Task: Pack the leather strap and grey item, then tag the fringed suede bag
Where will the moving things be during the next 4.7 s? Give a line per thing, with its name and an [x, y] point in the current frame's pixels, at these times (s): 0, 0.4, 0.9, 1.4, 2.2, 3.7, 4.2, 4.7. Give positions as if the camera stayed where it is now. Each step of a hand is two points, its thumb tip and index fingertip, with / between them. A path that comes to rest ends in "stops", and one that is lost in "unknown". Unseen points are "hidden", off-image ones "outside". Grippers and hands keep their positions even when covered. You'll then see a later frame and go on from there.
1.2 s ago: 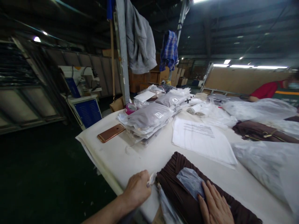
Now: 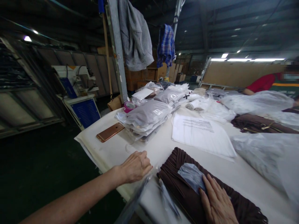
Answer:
small translucent plastic packet: [192, 176] [192, 176] [195, 178] [194, 178] [198, 176] [206, 174] stops
plastic-wrapped leather strap: [135, 203] [125, 202] [125, 202] [125, 202] hidden [210, 192] [219, 183] hidden
brown cardboard hang tag: [172, 180] [177, 157] [182, 168] [179, 163] [185, 179] [184, 179] hidden hidden
left hand: [151, 168]/[147, 172] [168, 173]/[176, 170] [170, 180]/[166, 188] [174, 163]/[175, 162] [171, 180]/[175, 181] [183, 191]/[192, 181] [202, 180]/[210, 170] [199, 151]/[201, 148]
right hand: [205, 202]/[199, 186] [203, 199]/[200, 180] [201, 195]/[205, 177] [202, 195]/[204, 178] [201, 196]/[194, 181] [215, 209]/[218, 189] unknown

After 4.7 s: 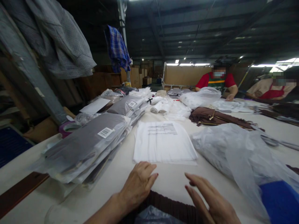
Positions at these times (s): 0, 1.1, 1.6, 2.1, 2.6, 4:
frosted poly bag with printed text: [164, 141] [161, 140] [161, 140] [160, 140] [161, 140] [165, 150]
left hand: [157, 176]/[160, 170] [160, 161]/[158, 153] [160, 159]/[158, 154] [161, 157]/[164, 159] [163, 160]/[162, 159] [133, 159]/[134, 160]

